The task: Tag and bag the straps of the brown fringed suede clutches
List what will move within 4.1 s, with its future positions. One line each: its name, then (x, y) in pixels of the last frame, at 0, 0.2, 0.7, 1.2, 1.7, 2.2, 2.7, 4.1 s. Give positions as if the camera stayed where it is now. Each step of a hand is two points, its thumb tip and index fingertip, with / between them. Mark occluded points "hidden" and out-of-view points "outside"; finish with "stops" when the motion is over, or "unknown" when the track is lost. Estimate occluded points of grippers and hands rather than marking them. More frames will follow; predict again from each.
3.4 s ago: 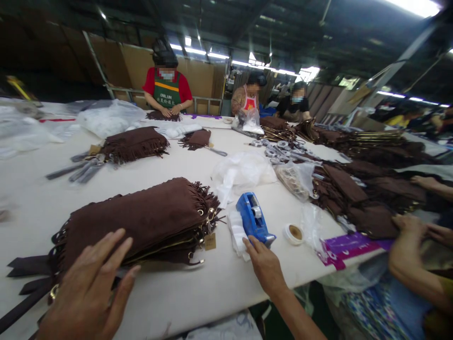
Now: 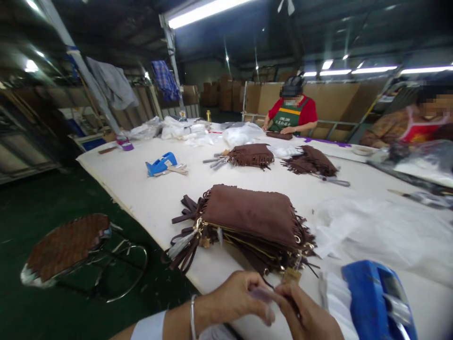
small clear plastic sleeve: (261, 297) (228, 272) (182, 276) (176, 267) (159, 260) (178, 255) (177, 266) (187, 263)
brown suede zipper pull strap: hidden hidden (206, 236) (197, 243) (187, 242) (196, 240) (188, 241) (197, 242)
left hand: (279, 330)/(271, 301) (238, 283)/(231, 284) (190, 267)/(190, 282) (181, 258)/(183, 269) (167, 253)/(176, 257) (181, 250)/(187, 255) (183, 259)/(185, 267) (191, 243)/(200, 253)
right hand: (272, 292)/(270, 293) (241, 268)/(244, 277) (202, 233)/(207, 236) (199, 229)/(205, 240) (192, 231)/(194, 231) (194, 230)/(198, 233) (192, 230)/(194, 235) (199, 237)/(200, 239)

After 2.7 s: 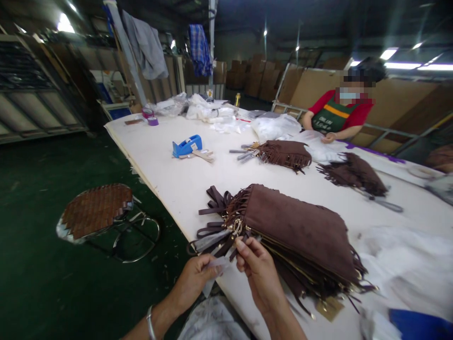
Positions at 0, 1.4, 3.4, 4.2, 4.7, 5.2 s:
small clear plastic sleeve: (214, 272) (229, 274) (245, 245) (248, 245) (246, 240) (243, 247)
brown suede zipper pull strap: (234, 252) (240, 252) (246, 244) (248, 243) (247, 238) (244, 244)
left hand: (223, 267)/(220, 274) (234, 252)/(239, 264) (252, 231)/(253, 239) (250, 230)/(246, 234) (246, 231)/(246, 236) unknown

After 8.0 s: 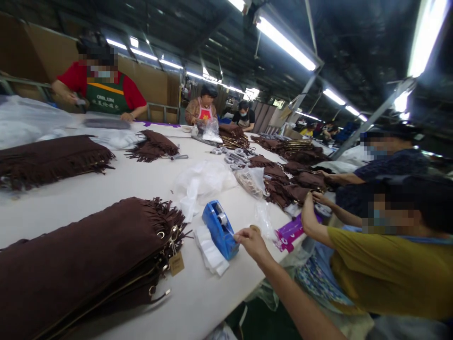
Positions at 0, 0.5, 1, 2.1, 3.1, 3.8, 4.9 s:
piece of clear tape: (231, 234) (232, 255) outside hidden hidden hidden hidden
right hand: (238, 234)/(237, 239) (226, 249)/(227, 248) outside outside outside outside outside

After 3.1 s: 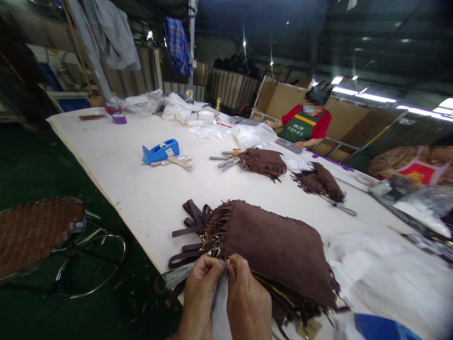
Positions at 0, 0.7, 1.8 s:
small clear plastic sleeve: (222, 280) (224, 284) (227, 292)
brown suede zipper pull strap: (223, 275) hidden (228, 287)
left hand: (226, 262)/(221, 269) (225, 266)/(221, 272) (226, 278)/(226, 280)
right hand: (234, 270)/(232, 263) (234, 280)/(226, 270) (231, 290)/(230, 277)

